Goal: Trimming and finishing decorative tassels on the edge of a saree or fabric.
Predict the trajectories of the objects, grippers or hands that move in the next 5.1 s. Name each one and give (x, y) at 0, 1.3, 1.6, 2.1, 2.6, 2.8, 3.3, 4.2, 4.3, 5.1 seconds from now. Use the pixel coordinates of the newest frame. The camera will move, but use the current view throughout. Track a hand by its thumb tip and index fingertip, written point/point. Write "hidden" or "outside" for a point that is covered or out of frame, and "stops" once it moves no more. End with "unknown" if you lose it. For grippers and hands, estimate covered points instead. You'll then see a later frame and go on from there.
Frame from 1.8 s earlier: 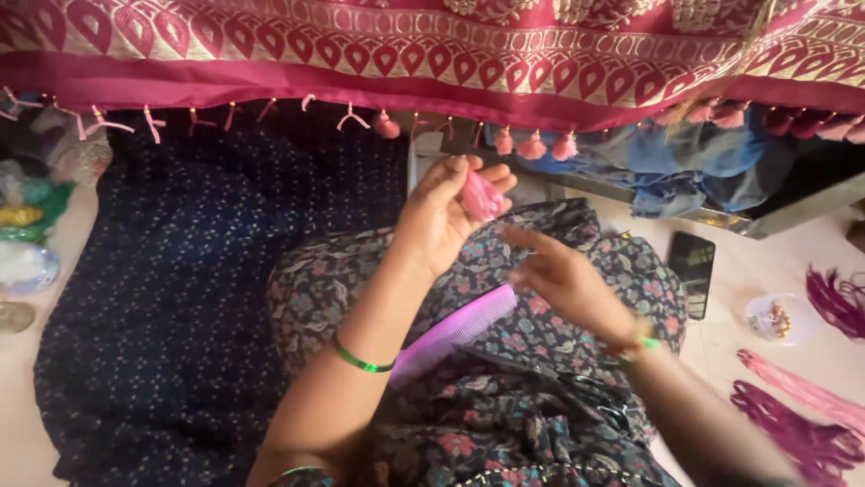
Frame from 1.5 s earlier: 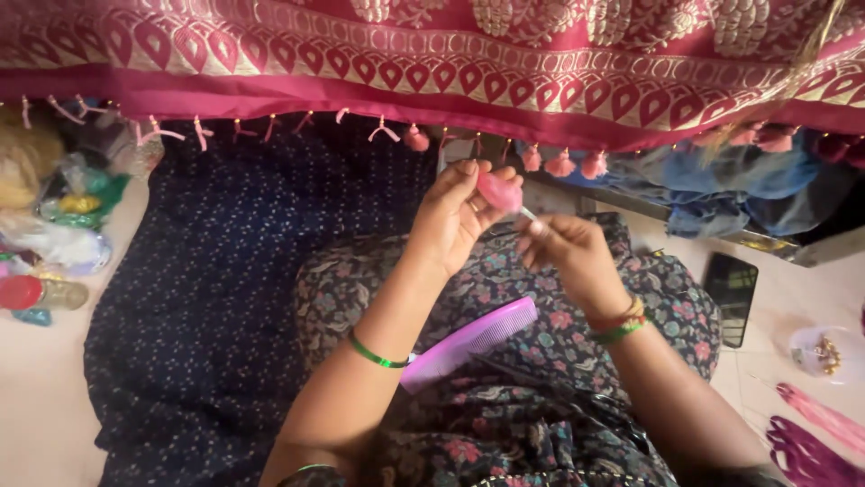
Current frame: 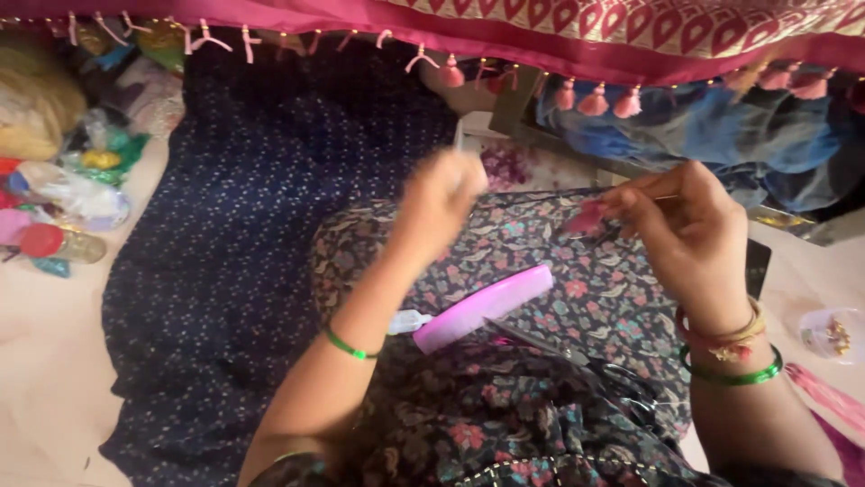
pink thread bundle (tassel): (587, 218) hidden hidden hidden hidden hidden (429, 159) (443, 162) (453, 160) (465, 151)
metal needle: (664, 198) hidden hidden hidden hidden hidden (459, 109) hidden hidden hidden
left hand: (475, 182)/(477, 178) (433, 126)/(433, 125) (434, 128)/(434, 129) (431, 130)/(431, 132) (432, 131)/(432, 132) (429, 137)/(428, 133) (424, 98)/(450, 133) (450, 102)/(466, 126) (450, 95)/(464, 120) (448, 92)/(465, 104)
right hand: (622, 196)/(633, 196) (488, 124)/(457, 100) (488, 120)/(460, 101) (485, 117)/(457, 98) (476, 116)/(454, 96) (438, 137)/(417, 107) (478, 99)/(471, 85) (485, 75)/(496, 72) (502, 81)/(496, 82) (509, 104)/(505, 109)

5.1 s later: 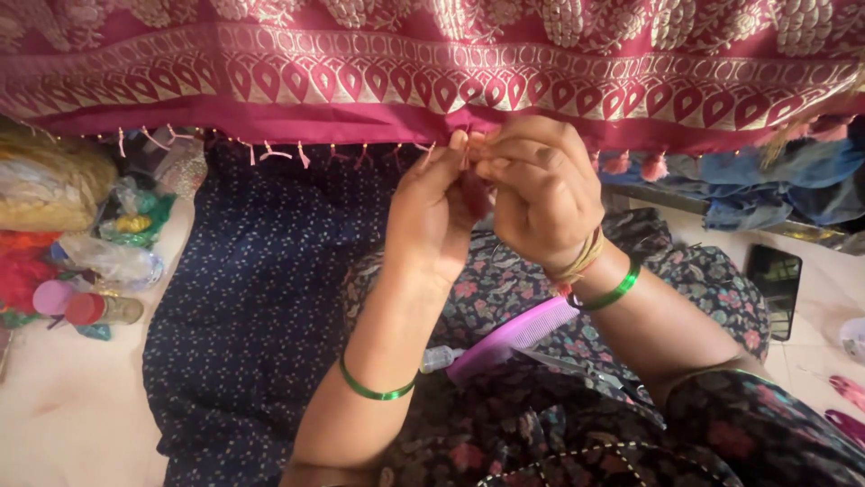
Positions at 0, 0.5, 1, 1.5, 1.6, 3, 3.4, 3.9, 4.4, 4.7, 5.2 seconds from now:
pink thread bundle (tassel): (474, 192) (472, 196) (506, 147) (519, 144) (522, 143) (476, 191) (479, 180) (472, 189) (475, 190) (471, 178) (480, 164)
metal needle: hidden (504, 142) (553, 117) (581, 108) (584, 106) hidden hidden (489, 225) (481, 233) (483, 208) hidden
left hand: (457, 141)/(472, 150) (481, 142)/(497, 157) (487, 165)/(504, 177) (493, 164)/(509, 174) (494, 165)/(511, 175) (469, 190)/(482, 185) (468, 159)/(480, 173) (461, 155)/(474, 162) (466, 169)/(467, 156) (473, 172)/(488, 178) (462, 161)/(469, 156)
right hand: (509, 151)/(504, 158) (521, 126)/(547, 117) (591, 79)/(616, 83) (628, 71)/(647, 80) (631, 70)/(648, 86) (484, 157)/(464, 178) (495, 188)/(473, 206) (499, 241)/(490, 245) (487, 257)/(490, 255) (483, 224)/(488, 218) (484, 163)/(473, 173)

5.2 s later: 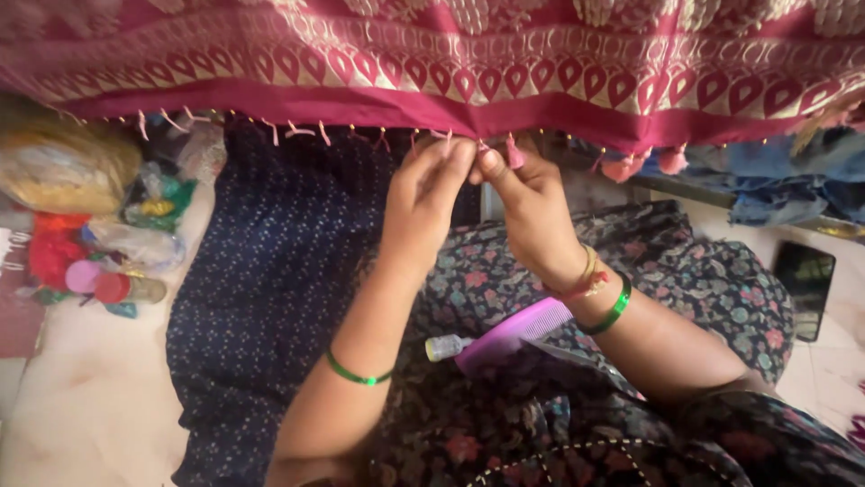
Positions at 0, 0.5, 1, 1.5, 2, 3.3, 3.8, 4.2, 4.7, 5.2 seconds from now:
pink thread bundle (tassel): (481, 157) (464, 166) (453, 170) (459, 161) (461, 187) (446, 156) (475, 156) (472, 156) (482, 160) (476, 180)
pink-purple plastic comb: (516, 333) (495, 341) (557, 195) (579, 172) (582, 156) (495, 340) stops
left hand: (462, 154)/(469, 149) (466, 145)/(484, 151) (460, 141)/(477, 149) (458, 135)/(474, 147) (458, 140)/(470, 154) (453, 170)/(462, 164) (439, 146)/(446, 143) (478, 163)/(483, 160) (464, 154)/(474, 144) (473, 163)/(482, 160)
right hand: (485, 156)/(474, 166) (527, 327)/(513, 307) (591, 230)/(595, 220) (574, 183)/(549, 156) (553, 182)/(533, 159) (495, 227)/(488, 209) (476, 162)/(464, 175) (487, 165)/(481, 153) (487, 161)/(465, 167) (523, 206)/(515, 211)

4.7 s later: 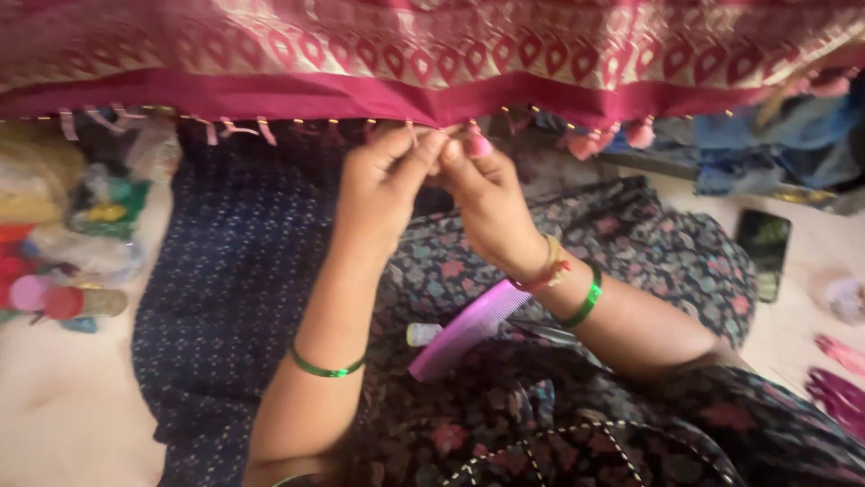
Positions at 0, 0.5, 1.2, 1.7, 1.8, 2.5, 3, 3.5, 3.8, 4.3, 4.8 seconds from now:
pink thread bundle (tassel): (445, 143) (439, 163) (417, 153) (441, 160) (444, 160) (434, 167) (439, 176) (440, 175) (441, 174) (430, 174) (422, 193)
thin gold tying thread: hidden (456, 181) (420, 177) (437, 206) (424, 205) hidden hidden hidden (435, 221) (427, 203) (430, 153)
left hand: (425, 137)/(436, 127) (435, 146)/(444, 142) (416, 142)/(422, 137) (427, 147)/(444, 142) (430, 150)/(445, 144) (412, 150)/(434, 145) (420, 159)/(439, 158) (421, 164)/(436, 158) (422, 157)/(439, 154) (417, 158)/(431, 155) (422, 179)/(434, 183)
right hand: (450, 144)/(429, 151) (490, 189)/(483, 195) (498, 194)/(496, 189) (453, 228)/(448, 242) (451, 208)/(442, 221) (562, 216)/(547, 231) (659, 181)/(646, 194) (441, 247)/(398, 195) (465, 258)/(439, 197) (434, 232)/(438, 197) (451, 127)/(450, 121)

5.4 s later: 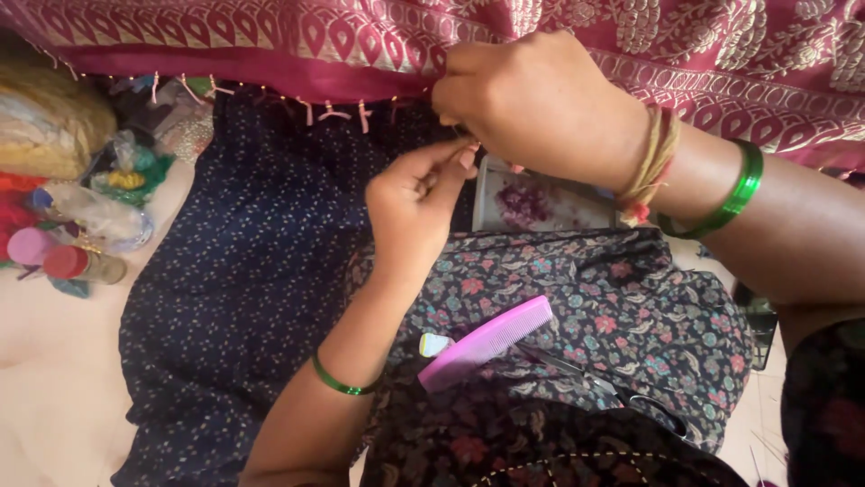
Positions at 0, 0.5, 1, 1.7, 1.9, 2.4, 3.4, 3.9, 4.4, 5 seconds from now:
pink thread bundle (tassel): (474, 149) (474, 156) (469, 153) (483, 157) (486, 155) (484, 155) (492, 153) (496, 151) (490, 163) (490, 163)
thin gold tying thread: (491, 148) (481, 146) (479, 170) (491, 145) (494, 146) (495, 153) hidden hidden (478, 153) (476, 148)
left hand: (466, 159)/(468, 141) (465, 166)/(467, 161) (465, 165)/(465, 152) (474, 165)/(472, 159) (474, 170)/(479, 159) (472, 167)/(474, 157) (483, 165)/(481, 152) (486, 157)/(470, 147) (459, 152)/(454, 157) (452, 137)/(457, 145)
right hand: (462, 128)/(462, 121) (493, 137)/(490, 114) (522, 190)/(501, 178) (488, 125)/(485, 110) (499, 168)/(496, 139) (524, 165)/(508, 157) (511, 153)/(508, 148) (504, 153)/(498, 154) (503, 154)/(496, 156) (502, 153)/(494, 160)

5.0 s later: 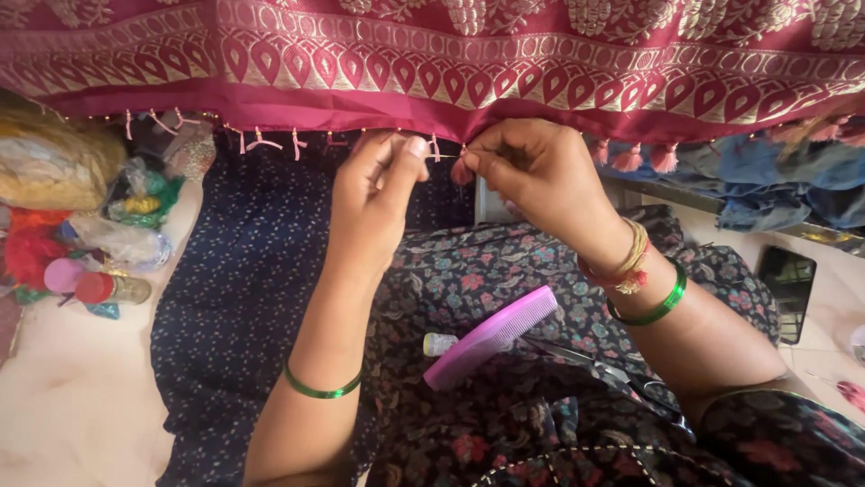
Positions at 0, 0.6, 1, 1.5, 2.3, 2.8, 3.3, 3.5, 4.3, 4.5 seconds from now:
thin gold tying thread: (446, 156) (458, 186) hidden hidden hidden hidden (477, 170) (464, 182) (461, 162) (451, 155)
left hand: (420, 147)/(428, 154) (446, 167)/(437, 167) (469, 179)/(462, 171) (463, 178)/(460, 172) (457, 173)/(454, 173) (458, 180)/(455, 177) (477, 202)/(473, 188) (481, 203)/(470, 189) (442, 161)/(430, 165) (437, 151)/(430, 156)
right hand: (471, 159)/(465, 166) (467, 156)/(469, 150) (480, 162)/(490, 155) (494, 150)/(482, 141) (475, 166)/(471, 151) (486, 178)/(483, 157) (484, 158)/(494, 146) (477, 186)/(473, 182) (499, 168)/(477, 153) (500, 172)/(465, 167)

